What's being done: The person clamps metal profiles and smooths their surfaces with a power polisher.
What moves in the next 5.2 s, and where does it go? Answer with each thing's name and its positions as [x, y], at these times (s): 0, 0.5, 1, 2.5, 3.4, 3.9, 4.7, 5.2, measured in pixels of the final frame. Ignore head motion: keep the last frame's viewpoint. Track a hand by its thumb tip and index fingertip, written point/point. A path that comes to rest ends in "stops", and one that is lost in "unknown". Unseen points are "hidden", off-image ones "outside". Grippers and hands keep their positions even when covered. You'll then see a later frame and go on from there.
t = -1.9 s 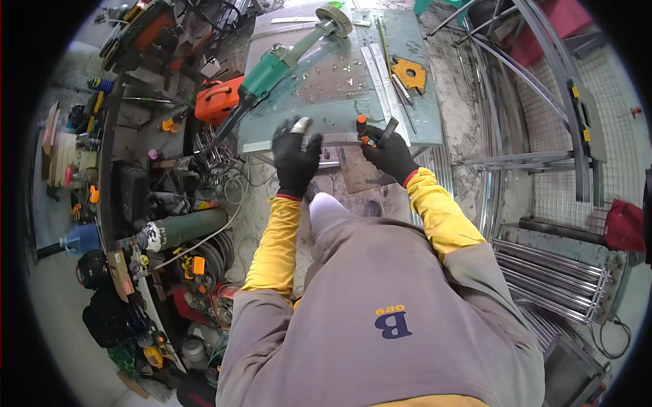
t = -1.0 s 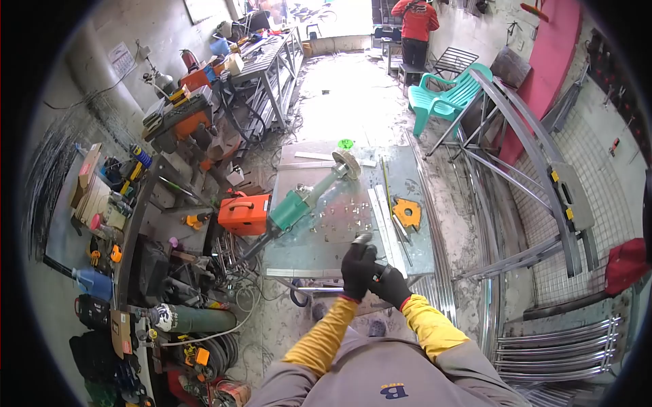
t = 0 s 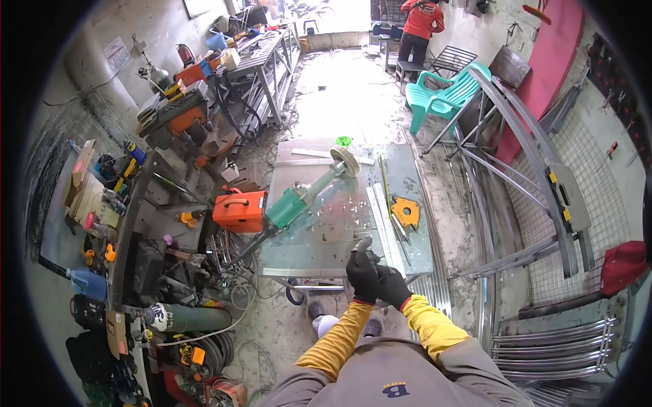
left hand: [367, 254]/[369, 244] [368, 250]/[371, 244] [376, 249]/[379, 254] [365, 254]/[372, 256] [376, 258]/[378, 258] [368, 249]/[374, 260] [367, 255]/[372, 256] [374, 251]/[376, 263]

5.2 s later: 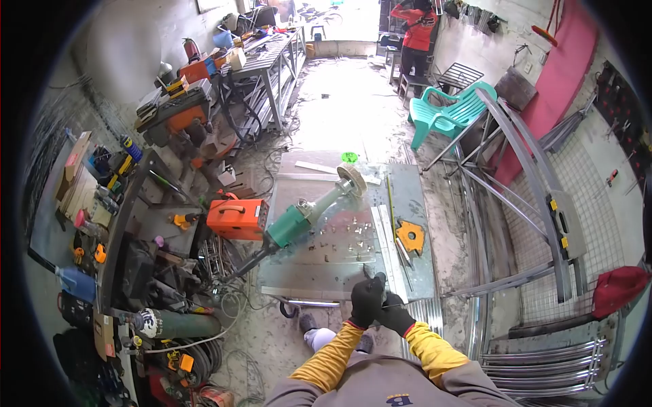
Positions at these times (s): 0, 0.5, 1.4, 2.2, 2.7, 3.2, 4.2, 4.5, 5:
green power polisher with buffing wheel: [303, 216] [303, 216] [303, 216] [299, 207] [299, 213] [290, 349] [309, 371] [320, 365] [331, 359]
left hand: [380, 278]/[381, 289] [351, 293]/[348, 281] [299, 351]/[302, 350] [255, 259]/[249, 237] [247, 266]/[242, 244] unknown
right hand: [369, 309]/[371, 301] [370, 306]/[374, 289] [383, 313]/[381, 305] [329, 224]/[323, 222] [314, 193]/[313, 194] [285, 317]/[286, 319] [297, 346]/[296, 346] [312, 339]/[311, 340] [322, 333]/[323, 333]

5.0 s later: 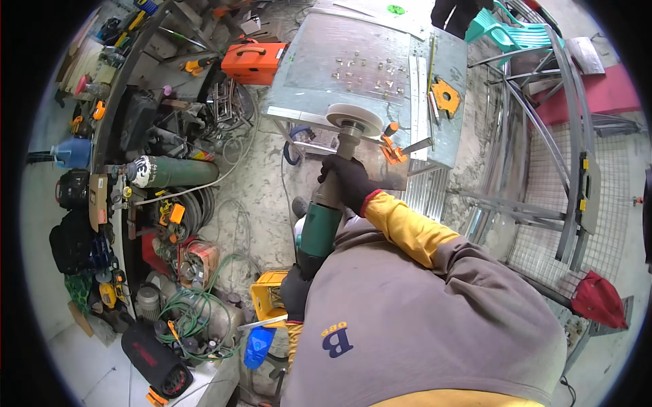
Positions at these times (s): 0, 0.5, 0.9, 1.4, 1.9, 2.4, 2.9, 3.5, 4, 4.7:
green power polisher with buffing wheel: [328, 197] [312, 193] [277, 186] [275, 186] [322, 195] [330, 198] [283, 190] [289, 188] [307, 195] [258, 178]
left hand: [323, 347]/[315, 342] [303, 337]/[295, 332] [281, 320]/[273, 316] [282, 301]/[275, 296] [308, 293]/[301, 288] [314, 279]/[306, 275] [286, 265]/[277, 264] [286, 265]/[278, 263] [303, 270]/[291, 269] [263, 257]/[256, 259]
right hand: [326, 161]/[326, 163] [310, 158]/[311, 161] [274, 149]/[276, 152] [273, 149]/[274, 152] [321, 157]/[320, 162] [331, 160]/[330, 163] [277, 153]/[279, 156] [286, 151]/[288, 154] [305, 159]/[307, 161] [254, 143]/[257, 147]

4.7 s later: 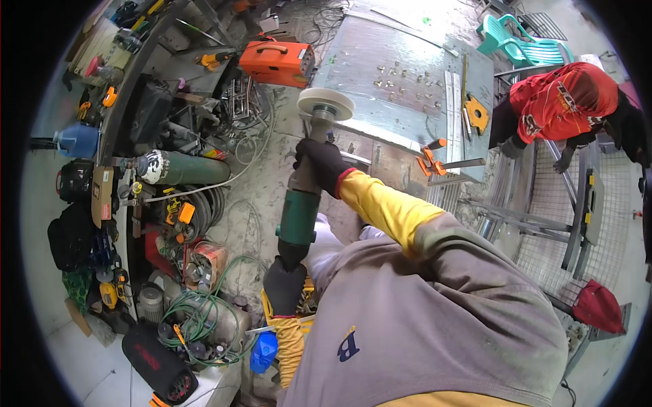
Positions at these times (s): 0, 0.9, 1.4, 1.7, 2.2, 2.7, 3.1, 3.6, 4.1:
green power polisher with buffing wheel: [305, 183] [296, 177] [332, 190] [364, 201] [296, 184] [321, 191] [359, 201] [292, 185] [319, 195]
left hand: [299, 265]/[290, 266] [293, 260]/[284, 260] [321, 270]/[309, 269] [343, 278]/[328, 274] [292, 266]/[283, 266] [313, 271]/[300, 272] [338, 277]/[322, 274] [289, 265]/[279, 264] [308, 274]/[298, 273]
right hand: [299, 146]/[301, 150] [290, 140]/[291, 144] [329, 153]/[329, 156] [366, 176]/[366, 176] [287, 148]/[289, 152] [317, 153]/[319, 157] [359, 177]/[360, 178] [285, 148]/[287, 151] [314, 157]/[316, 160]

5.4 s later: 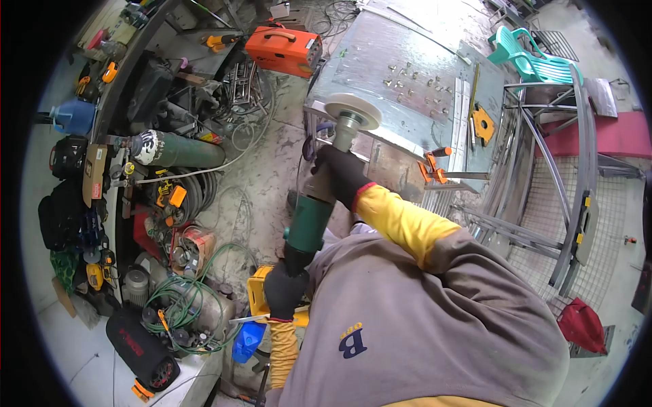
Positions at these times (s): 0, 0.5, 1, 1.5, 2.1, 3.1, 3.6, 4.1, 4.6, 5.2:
green power polisher with buffing wheel: [319, 190] [337, 194] [289, 174] [365, 201] [288, 169] [311, 185] [336, 194] [367, 205] [364, 207] [264, 176]
left hand: [305, 270]/[293, 270] [324, 273]/[307, 269] [281, 259]/[272, 259] [338, 277]/[322, 273] [281, 254]/[274, 252] [301, 266]/[291, 263] [318, 273]/[307, 270] [348, 280]/[333, 277] unknown
right hand: [320, 151]/[321, 155] [339, 166]/[339, 166] [285, 137]/[288, 140] [366, 174]/[365, 176] [282, 132]/[284, 134] [308, 148]/[308, 149] [335, 157]/[337, 160] [370, 182]/[369, 177] [365, 171]/[364, 175] [259, 135]/[258, 143]

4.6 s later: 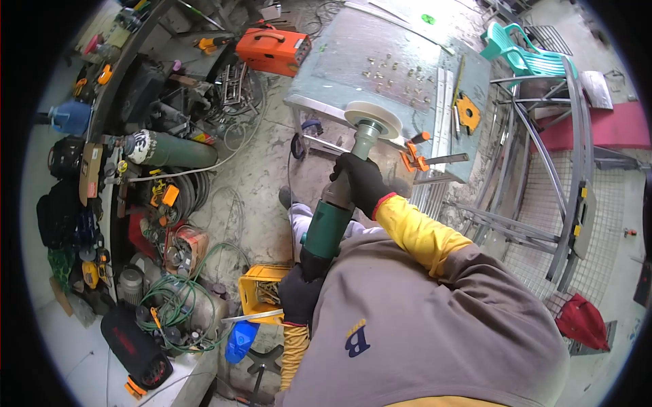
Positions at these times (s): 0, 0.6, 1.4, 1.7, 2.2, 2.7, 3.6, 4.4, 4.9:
green power polisher with buffing wheel: [339, 195] [243, 168] [221, 145] [223, 120] [292, 40] [358, 36] [357, 48] stops
right hand: [339, 158]/[339, 163] [238, 128]/[237, 136] [215, 105]/[216, 103] [228, 75]/[227, 68] [320, 2]/[317, 7] [386, 16]/[382, 18] [390, 32]/[384, 34] stops

